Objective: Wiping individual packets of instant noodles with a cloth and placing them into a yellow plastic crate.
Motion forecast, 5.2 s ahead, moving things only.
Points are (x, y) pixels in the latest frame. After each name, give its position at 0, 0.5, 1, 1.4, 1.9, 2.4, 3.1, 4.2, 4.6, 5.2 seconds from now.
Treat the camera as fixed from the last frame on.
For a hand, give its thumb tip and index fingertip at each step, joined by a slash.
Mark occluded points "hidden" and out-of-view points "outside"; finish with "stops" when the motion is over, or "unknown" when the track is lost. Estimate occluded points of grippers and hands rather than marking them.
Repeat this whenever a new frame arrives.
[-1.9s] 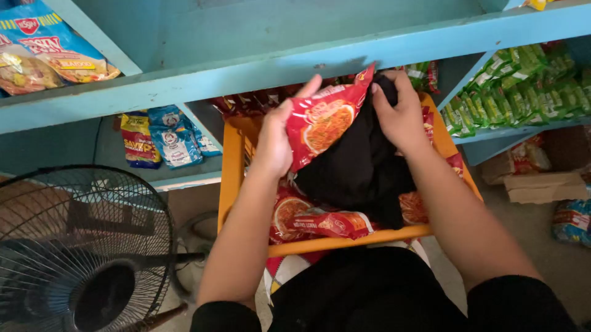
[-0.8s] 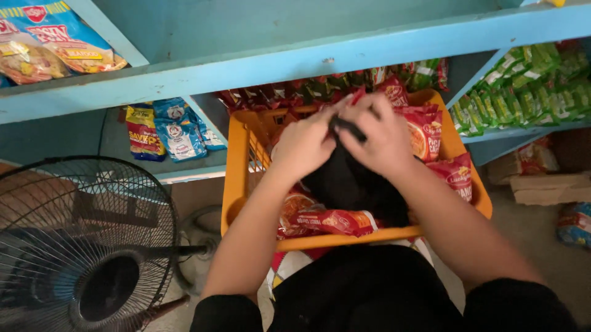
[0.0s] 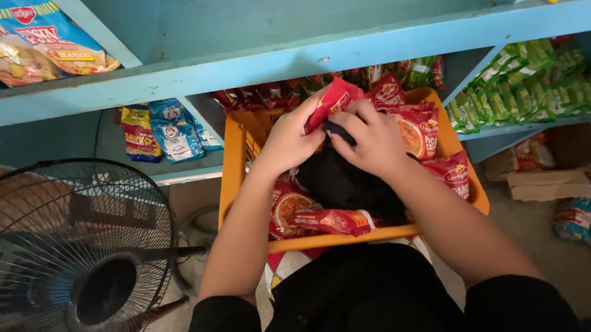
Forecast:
red instant noodle packet: (331, 103) (335, 110) (336, 115) (335, 114) (341, 117) (342, 117) (336, 116) stops
black cloth: (349, 175) (354, 169) (360, 163) (361, 163) (363, 160) (363, 162) (354, 168) stops
left hand: (326, 135)/(330, 91) (339, 130)/(343, 121) (324, 107)/(337, 100) (324, 96)/(342, 92) (338, 103)/(350, 92) (338, 102)/(351, 96) (332, 103)/(348, 83) (333, 106)/(349, 89) (333, 107)/(350, 91) (327, 104)/(342, 98)
right hand: (331, 134)/(333, 116) (343, 112)/(348, 98) (363, 95)/(373, 81) (364, 91)/(373, 78) (367, 85)/(380, 73) (369, 90)/(379, 80) (354, 102)/(361, 89) (350, 111)/(356, 97) (353, 106)/(360, 93) (343, 111)/(352, 97)

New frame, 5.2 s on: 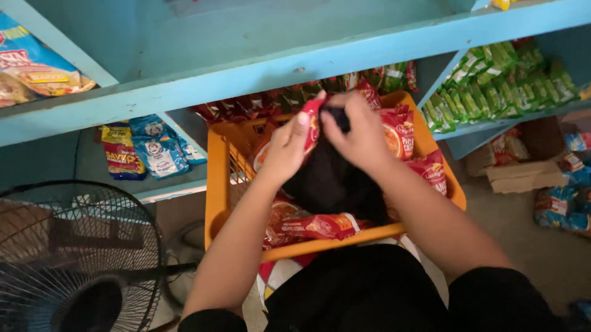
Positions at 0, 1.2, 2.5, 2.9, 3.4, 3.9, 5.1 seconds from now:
red instant noodle packet: (312, 122) (318, 111) (314, 111) (306, 117) (306, 115) (311, 129) (310, 131)
black cloth: (334, 173) (334, 181) (333, 177) (332, 177) (343, 162) (340, 168) (337, 171)
left hand: (306, 112)/(322, 105) (305, 119)/(319, 126) (318, 125)/(324, 123) (294, 111)/(313, 109) (275, 110)/(299, 98) (320, 139)/(312, 95) (310, 140)/(325, 117)
right hand: (324, 118)/(331, 104) (314, 136)/(320, 120) (321, 122)/(322, 108) (319, 125)/(321, 111) (344, 100)/(348, 69) (331, 116)/(331, 103) (326, 120)/(329, 103)

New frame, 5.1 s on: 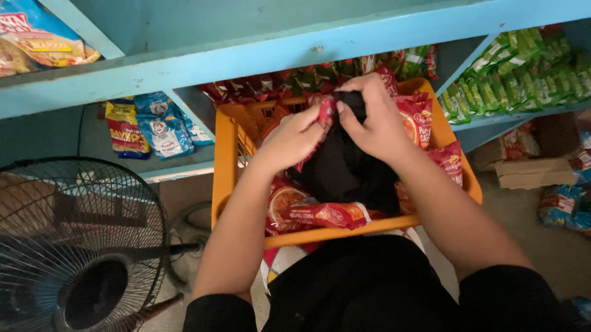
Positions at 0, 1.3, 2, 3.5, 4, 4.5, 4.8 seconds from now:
red instant noodle packet: (321, 118) (295, 98) (304, 103) (328, 90) (320, 110) (323, 111) (313, 108)
black cloth: (347, 160) (344, 143) (339, 153) (335, 160) (340, 156) (340, 153) (335, 161)
left hand: (321, 127)/(338, 103) (284, 84)/(291, 72) (300, 88)/(306, 73) (312, 106)/(318, 97) (315, 103)/(320, 119) (311, 102)/(326, 100) (301, 94)/(319, 93)
right hand: (339, 106)/(344, 89) (447, 90)/(440, 77) (333, 128)/(341, 101) (327, 125)/(323, 102) (338, 101)/(341, 81) (351, 90)/(361, 68) (329, 109)/(332, 86)

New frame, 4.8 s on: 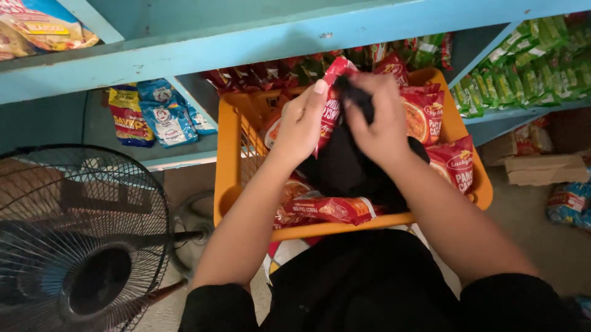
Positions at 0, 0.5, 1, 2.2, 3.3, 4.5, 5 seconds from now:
red instant noodle packet: (331, 100) (328, 93) (331, 98) (340, 113) (328, 104) stops
black cloth: (353, 157) (354, 152) (356, 146) (372, 141) (374, 158) (360, 158) (361, 158)
left hand: (319, 85)/(337, 84) (309, 79)/(330, 83) (311, 85)/(331, 89) (338, 132)/(352, 67) (313, 124)/(328, 57) (311, 127)/(334, 58) (313, 126)/(336, 58)
right hand: (347, 102)/(352, 77) (348, 95)/(353, 71) (354, 85)/(363, 63) (368, 78)/(379, 57) (339, 109)/(348, 87) (343, 108)/(345, 85) (345, 105)/(349, 82)

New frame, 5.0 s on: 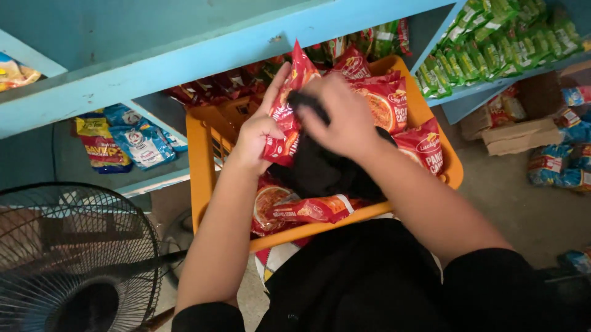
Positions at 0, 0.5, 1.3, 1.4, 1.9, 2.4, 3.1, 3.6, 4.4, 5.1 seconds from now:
red instant noodle packet: (290, 109) (287, 107) (288, 109) (295, 102) (292, 99) (294, 99) (296, 109) (297, 113) (287, 108) (275, 90)
black cloth: (325, 164) (325, 164) (325, 163) (325, 169) (324, 170) (323, 170) (327, 148) stops
left hand: (276, 137)/(290, 66) (273, 135)/(279, 62) (272, 132)/(280, 64) (274, 134)/(280, 64) (272, 133)/(276, 64) (276, 128)/(283, 67) (283, 134)/(290, 65) (286, 139)/(294, 68) (273, 138)/(281, 58) (236, 135)/(245, 68)
right hand: (306, 112)/(305, 89) (300, 116)/(294, 91) (304, 111)/(305, 86) (293, 137)/(286, 112) (291, 139)/(285, 118) (294, 135)/(283, 116) (321, 84)/(318, 62) (318, 87)/(316, 65) (315, 90)/(319, 66) (319, 91)/(336, 43)

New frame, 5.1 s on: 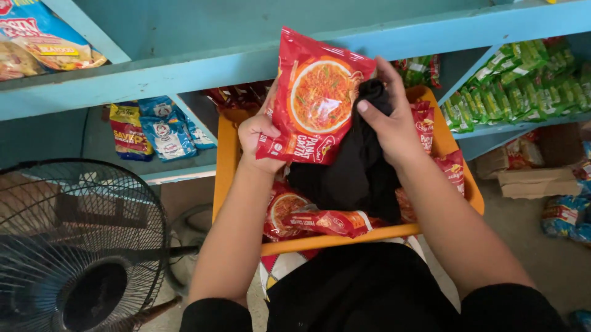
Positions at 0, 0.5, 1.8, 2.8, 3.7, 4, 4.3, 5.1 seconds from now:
red instant noodle packet: (316, 98) (322, 118) (325, 112) (318, 103) (291, 86) (284, 85) (322, 88) (345, 108)
black cloth: (356, 161) (359, 164) (345, 171) (348, 173) (350, 157) (352, 157) (356, 159) (350, 178)
left hand: (273, 135)/(290, 74) (312, 129)/(314, 108) (317, 104)/(331, 114) (287, 95)/(307, 103) (232, 96)/(255, 80) (221, 97)/(246, 80) (265, 98)/(281, 63) (332, 113)/(351, 99)
right hand: (358, 104)/(381, 61) (367, 98)/(378, 79) (344, 110)/(353, 95) (335, 124)/(340, 107) (374, 90)/(372, 76) (366, 106)/(363, 74) (384, 106)/(384, 84) (337, 136)/(346, 121)

